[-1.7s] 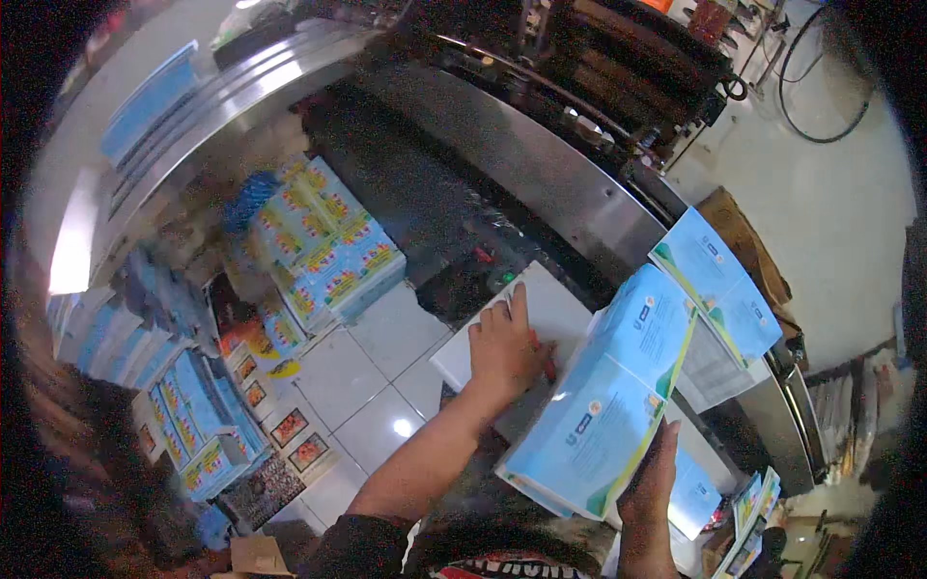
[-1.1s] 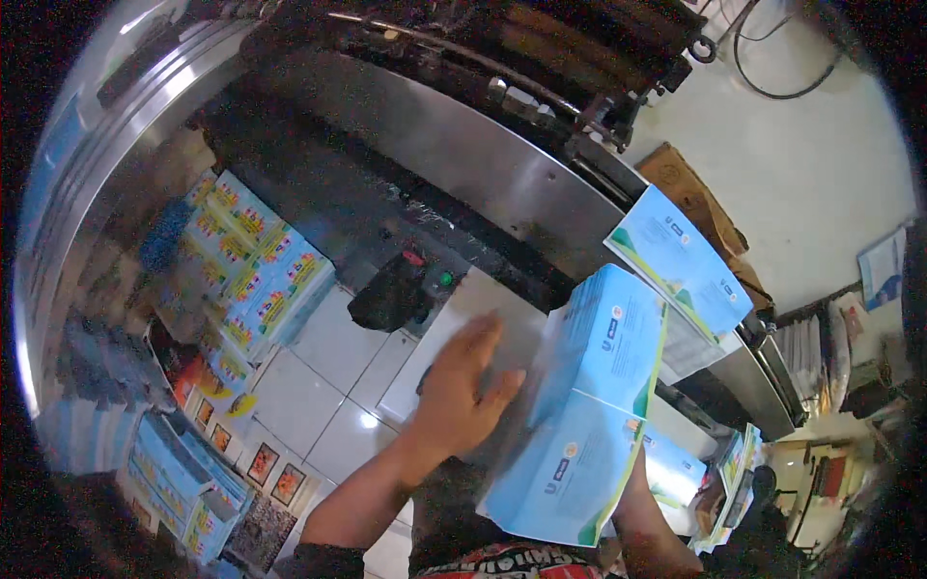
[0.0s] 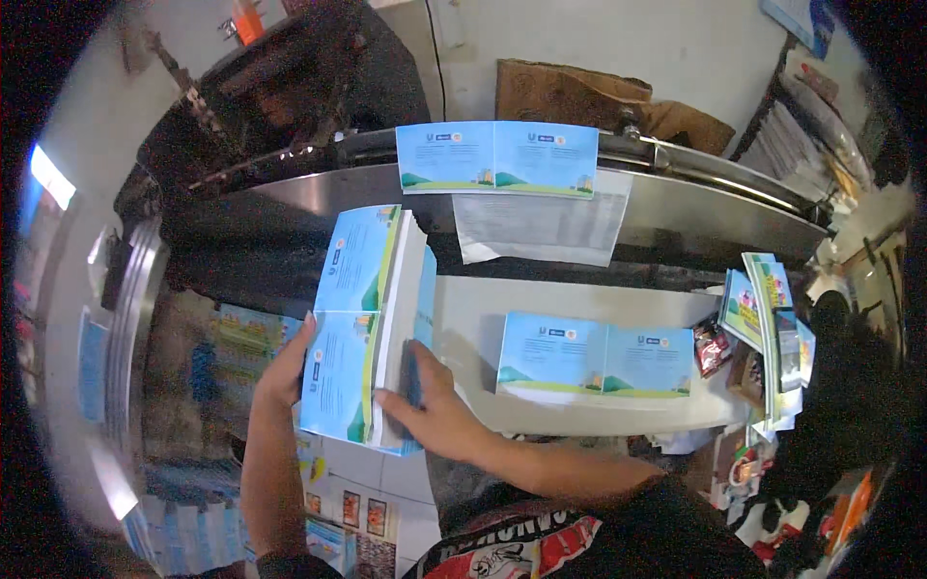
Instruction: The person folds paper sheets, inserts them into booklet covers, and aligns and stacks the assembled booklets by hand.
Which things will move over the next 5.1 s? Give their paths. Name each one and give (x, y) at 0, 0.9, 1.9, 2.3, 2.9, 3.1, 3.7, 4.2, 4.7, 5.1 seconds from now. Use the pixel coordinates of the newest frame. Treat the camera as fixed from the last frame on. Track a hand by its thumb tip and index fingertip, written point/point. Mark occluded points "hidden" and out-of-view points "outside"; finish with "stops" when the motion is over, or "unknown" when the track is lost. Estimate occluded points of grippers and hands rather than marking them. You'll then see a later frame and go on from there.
blue booklet: (594, 358) (581, 387) (612, 343) (586, 362) (604, 185) outside outside (302, 189) stops
blue booklet: hidden hidden hidden hidden (599, 354) (599, 354) (599, 354) (578, 352) (590, 363) (590, 337)
left hand: (309, 316)/(339, 328) (556, 499)/(549, 455) (596, 435)/(587, 391) (577, 456)/(574, 416) (460, 465)/(436, 442) (450, 460)/(428, 438) (455, 458)/(432, 434) (459, 464)/(444, 444) (588, 452)/(582, 411) (592, 438)/(585, 393)
right hand: (383, 391)/(417, 345) (599, 422)/(591, 386) (620, 310)/(608, 290) (628, 320)/(621, 306) (741, 144)/(736, 121) outside (589, 13)/outside (589, 377)/(591, 317) (640, 343)/(623, 330) (624, 293)/(609, 272)

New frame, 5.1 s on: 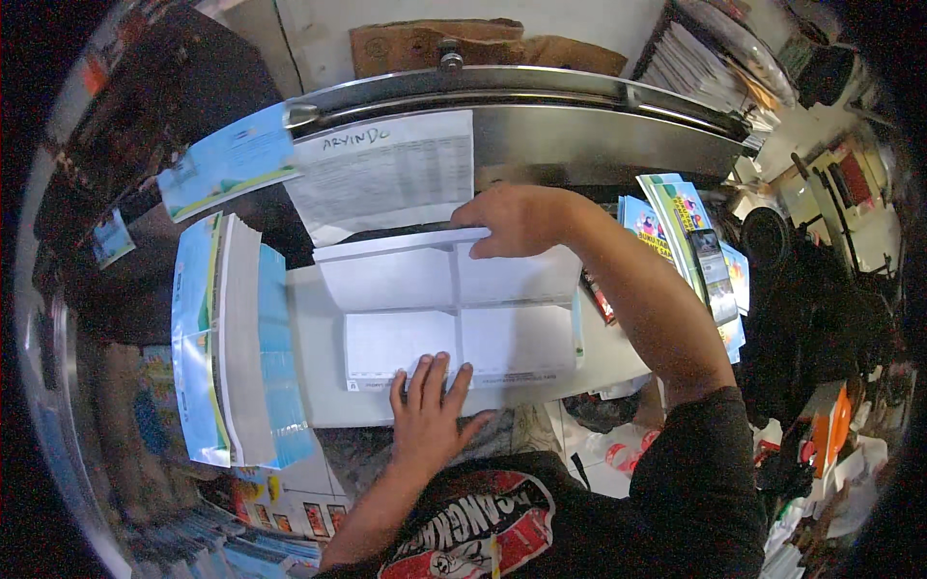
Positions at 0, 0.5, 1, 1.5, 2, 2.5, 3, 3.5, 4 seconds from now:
blue booklet: (456, 307) (346, 4) (150, 208) (150, 208) (150, 208) (150, 208) (150, 208) (150, 208) hidden
blue booklet: hidden (444, 328) (444, 328) (460, 335) (463, 313) (436, 175) (149, 211) stops
blue booklet: hidden hidden hidden hidden hidden (465, 328) (465, 328) (468, 360) (463, 305)
left hand: (488, 418)/(465, 370) (442, 388)/(401, 341) (437, 384)/(386, 341) (420, 420)/(355, 377) (450, 407)/(424, 366) (446, 403)/(410, 361) (449, 397)/(410, 354) (412, 434)/(358, 394) (444, 399)/(418, 361)
right hand: (477, 252)/(458, 231) outside (384, 232)/(376, 204) (492, 393)/(469, 342) (511, 264)/(494, 250) (517, 140)/(480, 110) (391, 204)/(381, 190) (523, 397)/(499, 368) (501, 252)/(489, 239)

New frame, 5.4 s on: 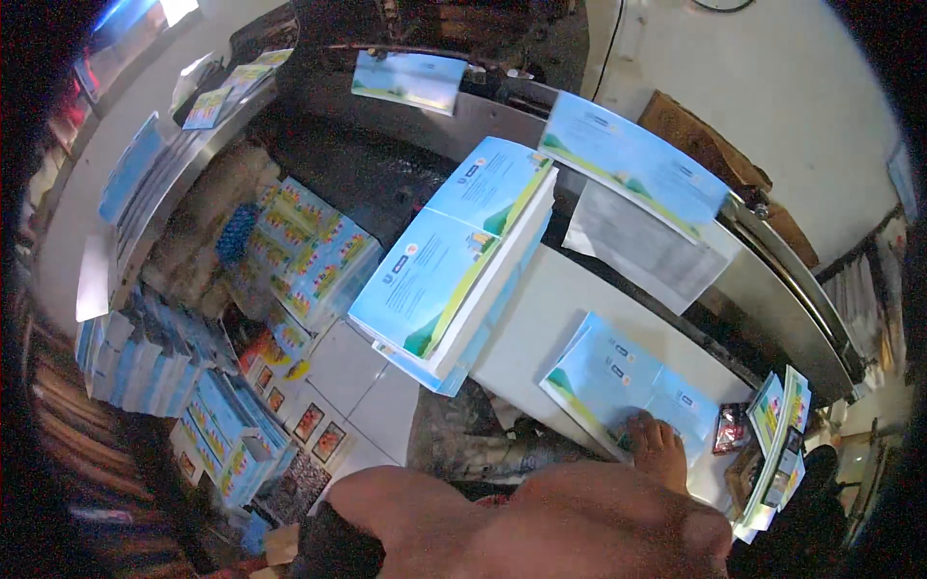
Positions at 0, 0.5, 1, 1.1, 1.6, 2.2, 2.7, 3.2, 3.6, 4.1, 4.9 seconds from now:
blue booklet: (626, 398) (637, 381) (646, 126) (641, 159) (435, 87) (435, 87) (435, 87) (435, 87) hidden hidden hidden
blue booklet: hidden hidden (638, 389) (638, 389) (624, 397) (739, 34) (440, 88) (440, 88) (440, 88) (440, 88) hidden
blue booklet: hidden hidden hidden hidden hidden (624, 382) (624, 382) (628, 403) (720, 26) (617, 120) (617, 120)
blue booklet: hidden hidden hidden hidden hidden hidden hidden hidden (628, 383) (628, 383) (615, 428)
left hand: outside (377, 563)/(467, 537) (491, 457)/(483, 424) (489, 456)/(478, 428) (492, 451)/(479, 417) (477, 416)/(459, 381) (475, 418)/(466, 385) (485, 418)/(469, 394) (477, 413)/(463, 381) (476, 416)/(463, 386) (482, 446)/(479, 431)
right hand: (616, 466)/(634, 423) (730, 390)/(728, 370) (681, 160)/(668, 133) (659, 201)/(645, 174) (620, 469)/(640, 426) (794, 104)/(789, 76) (642, 326)/(646, 298) (683, 435)/(681, 423) (809, 127)/(800, 85) (642, 267)/(642, 243) (612, 475)/(631, 432)

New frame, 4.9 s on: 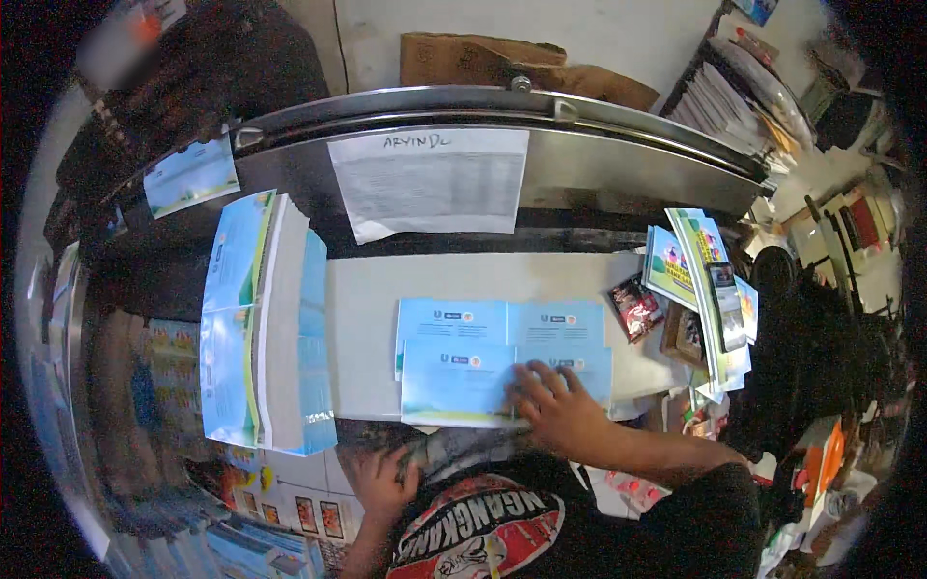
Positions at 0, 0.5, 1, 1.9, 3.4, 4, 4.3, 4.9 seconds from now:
thick stack of blue booklets: (261, 318) (261, 318) (261, 318) (261, 318) (269, 324) (293, 293) (489, 319) (476, 345)
blue booklet: (500, 384) (502, 343) (488, 299) (391, 121) stops
left hand: (410, 463)/(398, 451) (511, 433)/(493, 388) (494, 439)/(483, 400) (257, 491)/(253, 474) (235, 444)/(245, 409) (202, 409)/(217, 366) (340, 300)/(348, 270) (376, 319)/(363, 298)
right hand: (534, 424)/(519, 378) (528, 293)/(517, 272) (538, 235)/(514, 217) (289, 200)/(318, 173) (264, 205)/(279, 205) (393, 133)/(391, 140) (635, 314)/(612, 308) (583, 354)/(584, 340)

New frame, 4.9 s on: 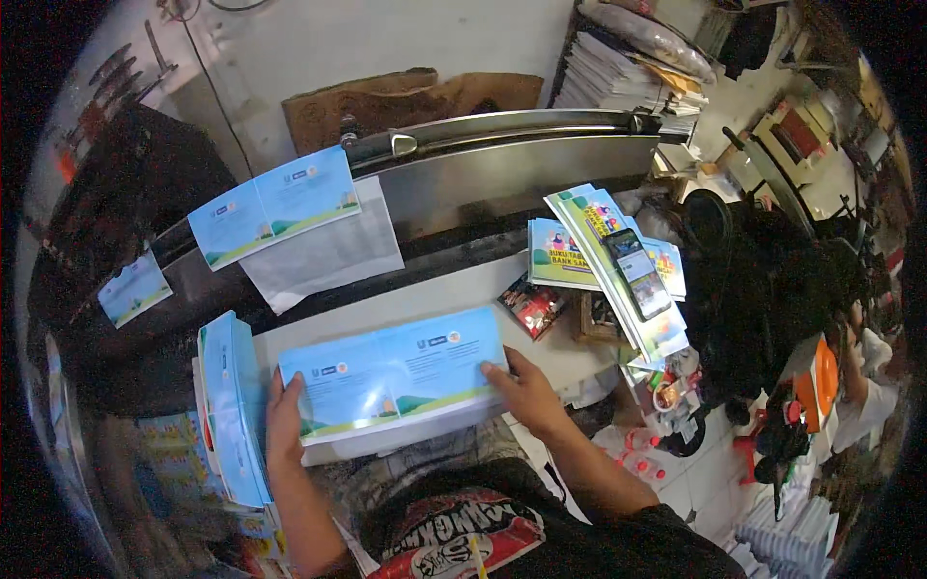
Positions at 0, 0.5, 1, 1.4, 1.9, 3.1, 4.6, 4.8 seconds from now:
thick stack of blue booklets: (394, 379) (383, 397) (367, 392) stops
blue booklet: hidden (391, 374) (373, 352) (373, 364) (239, 133) (263, 211) (114, 317) (114, 317)
left hand: (300, 377)/(291, 361) (278, 413)/(253, 391) (437, 445)/(409, 409) (431, 450)/(406, 414) (401, 466)/(393, 440) (374, 437)/(302, 408) (372, 428)/(317, 400) (367, 426)/(309, 401)
right hand: (489, 366)/(494, 350) (413, 434)/(389, 390) (361, 297)/(353, 281) (365, 310)/(350, 292) (396, 17)/outside (288, 252)/(266, 234) (332, 281)/(310, 259) (420, 408)/(383, 344)

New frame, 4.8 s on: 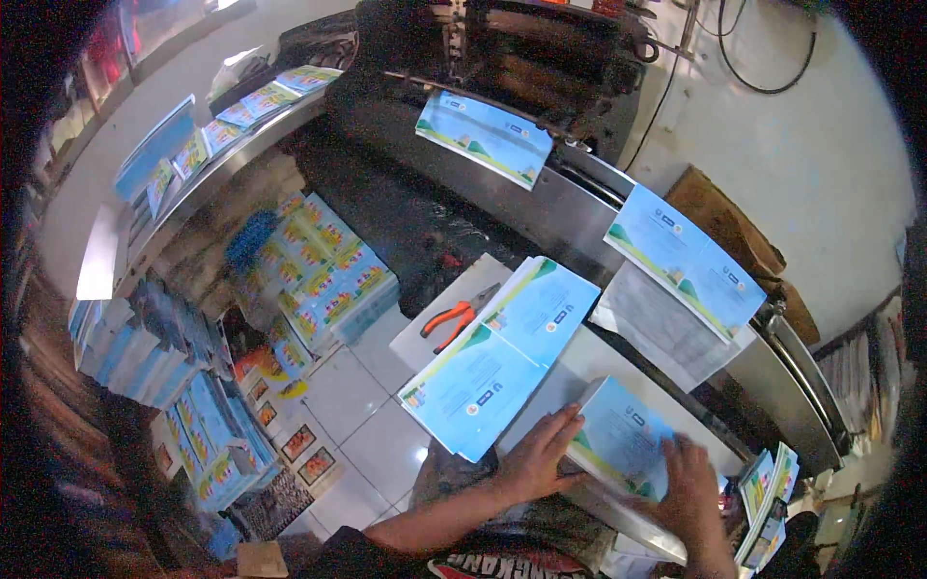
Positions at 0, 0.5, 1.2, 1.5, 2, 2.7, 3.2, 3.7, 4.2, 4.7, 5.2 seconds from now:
blue booklet: (637, 446) (669, 439) (672, 251) (672, 251) (672, 251) (672, 251) (672, 251) hidden hidden hidden hidden
blue booklet: hidden hidden (645, 448) (641, 448) (678, 428) (496, 142) (496, 142) (496, 142) (496, 142) (496, 142) hidden
blue booklet: hidden hidden hidden hidden hidden (643, 449) (636, 447) (794, 221) (678, 260) stops
blue booklet: hidden hidden hidden hidden hidden hidden hidden (650, 451) (650, 451) (648, 456) (762, 154)
right hand: (636, 501)/(669, 443) (753, 443)/(754, 427) (689, 363)/(684, 337) (635, 522)/(665, 471) (782, 426)/(786, 404) (676, 393)/(686, 358) (675, 506)/(677, 480) (839, 278)/(839, 248) (686, 396)/(690, 366) (688, 507)/(693, 482) (801, 245)/(796, 207)

